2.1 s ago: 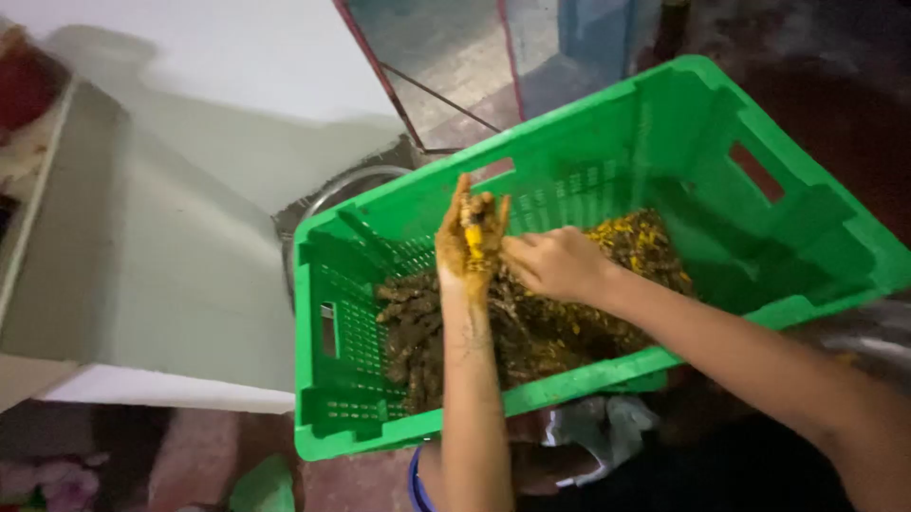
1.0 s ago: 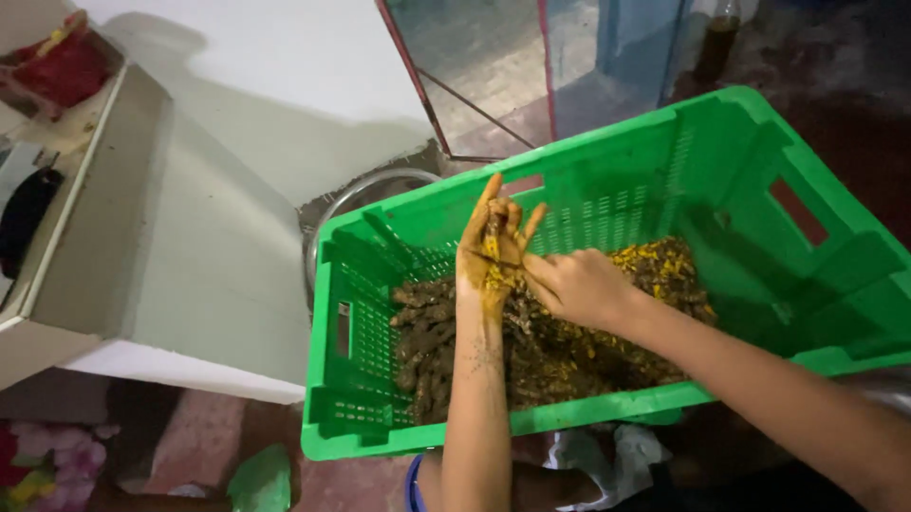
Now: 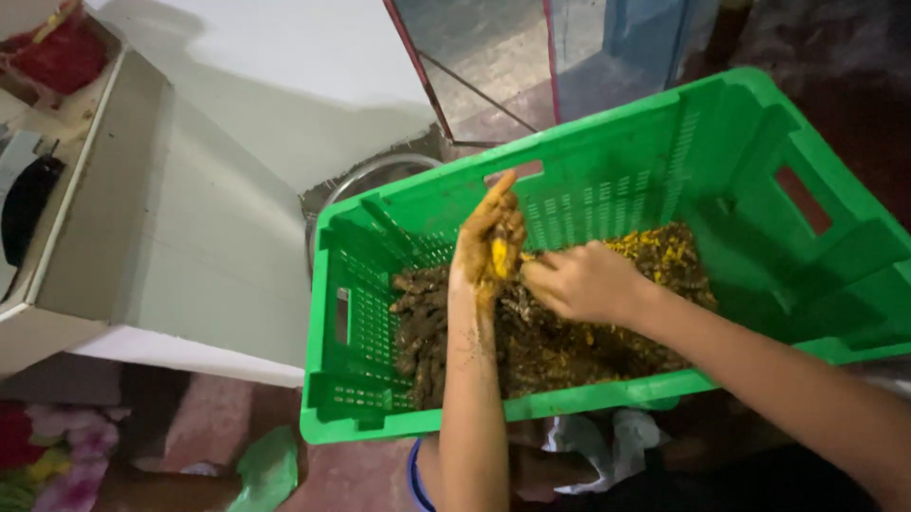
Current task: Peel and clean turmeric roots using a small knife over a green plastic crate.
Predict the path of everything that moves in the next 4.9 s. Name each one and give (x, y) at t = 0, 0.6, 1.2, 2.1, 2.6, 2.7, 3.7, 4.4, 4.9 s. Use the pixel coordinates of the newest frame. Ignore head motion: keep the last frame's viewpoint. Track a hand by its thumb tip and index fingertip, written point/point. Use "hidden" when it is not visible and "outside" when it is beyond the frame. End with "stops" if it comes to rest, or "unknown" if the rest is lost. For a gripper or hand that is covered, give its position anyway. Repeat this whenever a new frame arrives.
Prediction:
small knife: (524, 257) (533, 233) (542, 207) (523, 220) (537, 212) (541, 208) (558, 213) (548, 225) (563, 209)
partly peeled turmeric root: (503, 245) (495, 243) (532, 218) (520, 230) (541, 214) (544, 210) (545, 224) (552, 217) (552, 215)
left hand: (502, 212)/(512, 173) (493, 209)/(500, 176) (526, 201)/(536, 168) (518, 201)/(530, 176) (549, 223)/(558, 212) (547, 226)/(552, 220) (548, 237)/(545, 229) (551, 228)/(556, 207) (547, 235)/(554, 237)
right hand: (534, 287)/(529, 272) (524, 285)/(517, 267) (522, 237)/(533, 223) (528, 237)/(550, 208) (546, 222)/(573, 214) (549, 221)/(580, 209) (559, 225)/(589, 224) (554, 234)/(587, 233) (567, 214)/(610, 220)

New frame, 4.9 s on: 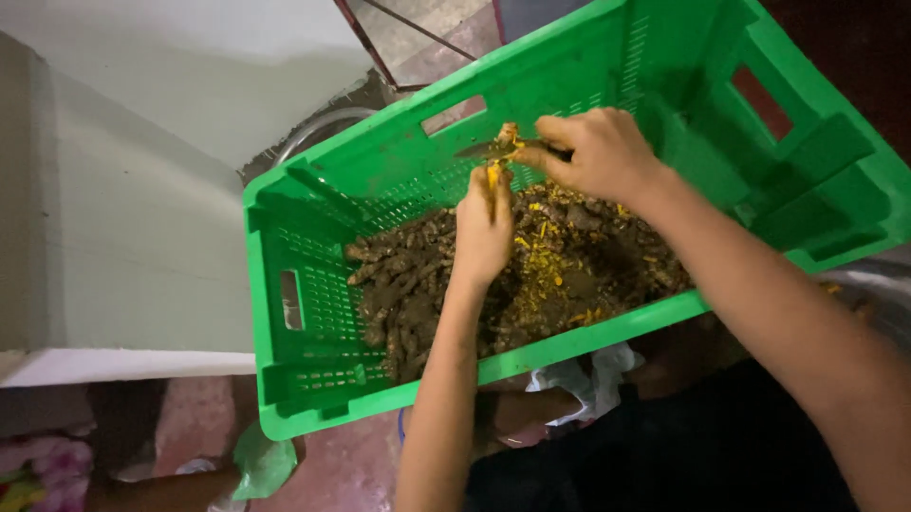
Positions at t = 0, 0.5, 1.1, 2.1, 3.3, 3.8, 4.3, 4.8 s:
small knife: (510, 148) (491, 182) (536, 113) (526, 119) (489, 178) (489, 172) (530, 125) (525, 124)
left hand: (498, 181)/(506, 182) (497, 192)/(502, 193) (495, 188)/(501, 177) (501, 178)/(501, 187) (496, 194)/(492, 202) (498, 191)/(489, 195) (491, 188)/(476, 169) (481, 192)/(472, 169)
right hand: (515, 153)/(563, 154) (501, 189)/(541, 184) (539, 127)/(575, 138) (535, 133)/(557, 144) (501, 184)/(545, 185) (504, 181)/(543, 184) (545, 149)/(562, 153) (540, 141)/(556, 158)

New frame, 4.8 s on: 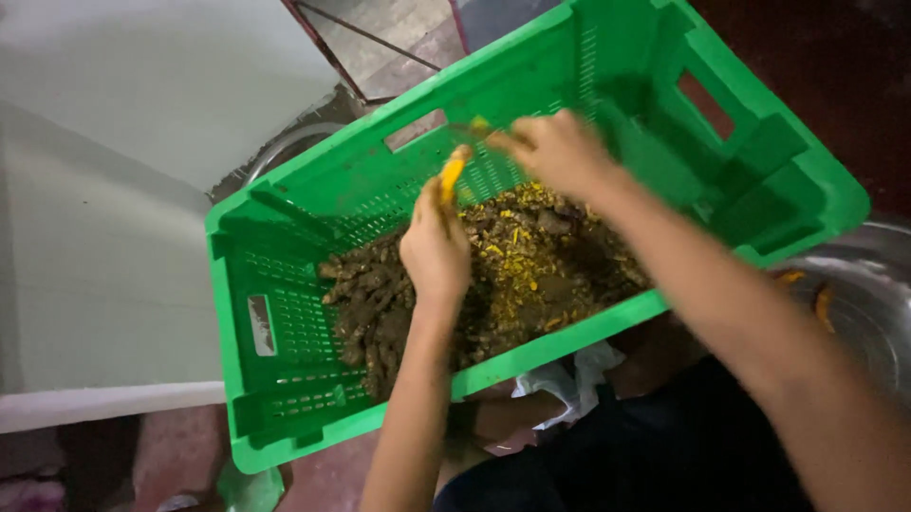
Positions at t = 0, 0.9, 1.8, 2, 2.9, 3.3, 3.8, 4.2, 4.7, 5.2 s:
small knife: (487, 134) (461, 166) (500, 109) (482, 163) (480, 152) (456, 177) (476, 145) (464, 166) (456, 190) (502, 122)
partly peeled turmeric root: (451, 176) (450, 178) (477, 171) (467, 169) (462, 172) (464, 163) (464, 177) (464, 172) (460, 176) (477, 187)
left hand: (449, 204)/(437, 182) (445, 198)/(434, 178) (475, 198)/(472, 179) (465, 191)/(462, 172) (463, 201)/(451, 177) (459, 197)/(460, 180) (451, 192)/(460, 180) (465, 200)/(459, 191) (464, 200)/(470, 191) (474, 202)/(478, 185)
right hand: (503, 150)/(520, 165) (471, 173)/(515, 191) (476, 154)/(492, 146) (469, 180)/(493, 164) (479, 165)/(513, 136) (466, 187)/(495, 144) (485, 152)/(507, 123) (471, 174)/(484, 161) (468, 198)/(489, 164) (510, 130)/(548, 111)

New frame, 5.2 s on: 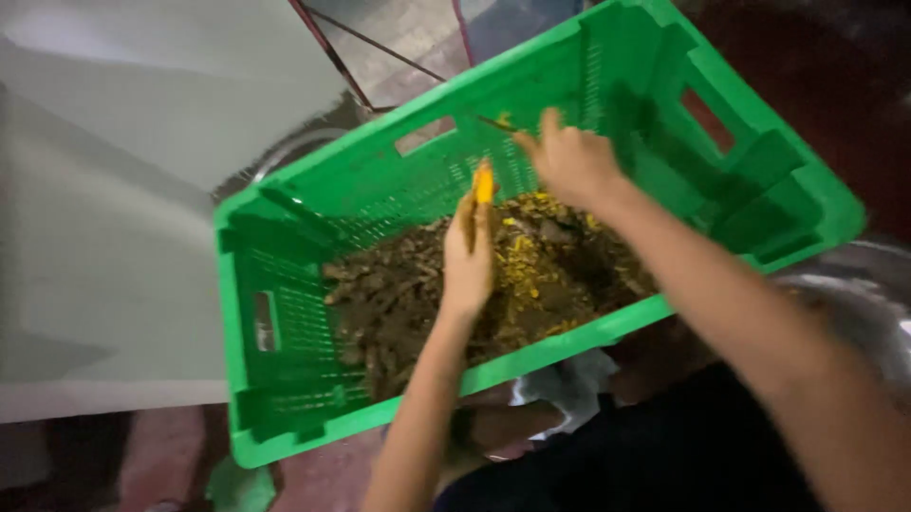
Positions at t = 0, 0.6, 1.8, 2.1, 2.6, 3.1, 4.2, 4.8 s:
small knife: (510, 128) (476, 191) (544, 124) (503, 128) (524, 105) (471, 185) (477, 172) (571, 133)
partly peeled turmeric root: (484, 188) (473, 186) (480, 182) (460, 190) (486, 180) (475, 175) (469, 182) (552, 204)
left hand: (480, 201)/(484, 186) (481, 209)/(480, 211) (486, 206)/(482, 190) (482, 189)/(463, 184) (491, 189)/(501, 181) (476, 201)/(486, 215) (472, 199)/(475, 192) (556, 233)/(534, 216)
right hand: (518, 136)/(554, 121) (480, 197)/(502, 158) (546, 127)/(595, 109) (499, 147)/(522, 153) (496, 143)/(503, 155) (478, 190)/(504, 164) (495, 183)/(494, 186) (554, 172)/(570, 182)

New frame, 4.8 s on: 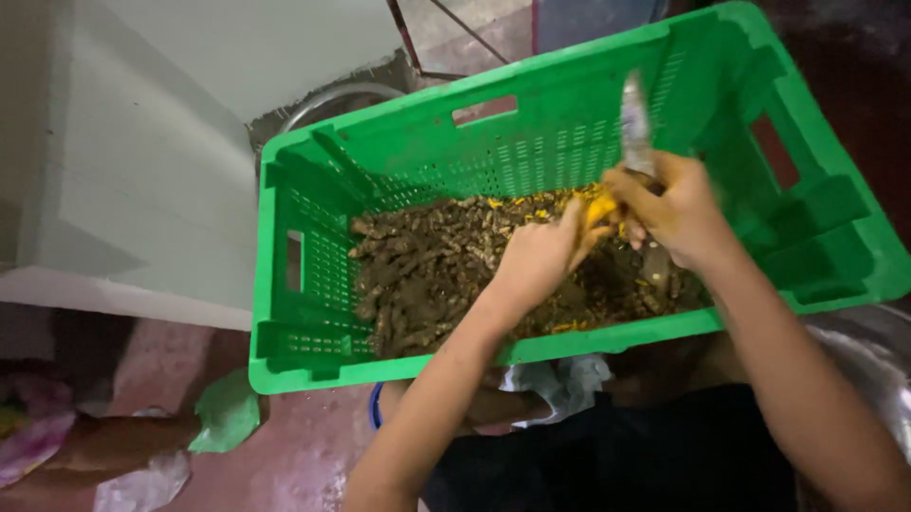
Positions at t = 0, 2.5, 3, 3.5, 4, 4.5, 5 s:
small knife: (638, 142) hidden hidden hidden (455, 220) (451, 217) (457, 222)
long brown turmeric root: hidden hidden (490, 166) (472, 174) (454, 160) (444, 162) (459, 165)
left hand: (598, 238)/(579, 217) (423, 241)/(417, 237) (486, 136)/(511, 133) (460, 141)/(481, 113) (438, 136)/(454, 102) (429, 146)/(436, 115) (438, 143)/(456, 110)

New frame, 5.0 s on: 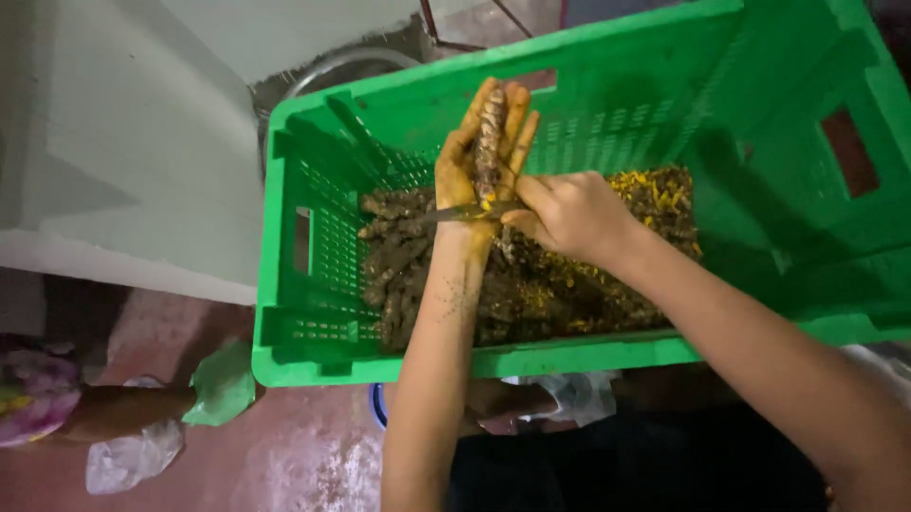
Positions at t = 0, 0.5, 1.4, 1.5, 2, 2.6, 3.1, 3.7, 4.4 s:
small knife: (481, 210) (484, 166) (490, 208) (487, 208) (478, 174) (489, 170) (484, 173) (502, 137) (499, 152)
long brown turmeric root: (490, 146) (485, 152) (489, 145) (492, 145) (480, 141) (480, 152) (485, 159) (500, 166) (502, 172)
left hand: (468, 119)/(492, 81) (472, 133)/(480, 95) (480, 118)/(499, 83) (479, 116)/(500, 83) (467, 127)/(470, 87) (468, 128)/(473, 96) (479, 139)/(482, 109) (492, 137)/(501, 126) (498, 145)/(504, 123)
right hand: (505, 218)/(525, 192) (501, 185)/(534, 164) (514, 216)/(530, 200) (509, 213)/(529, 195) (497, 186)/(532, 160) (508, 187)/(539, 171) (506, 187)/(540, 170) (528, 152)/(562, 148) (517, 171)/(550, 160)

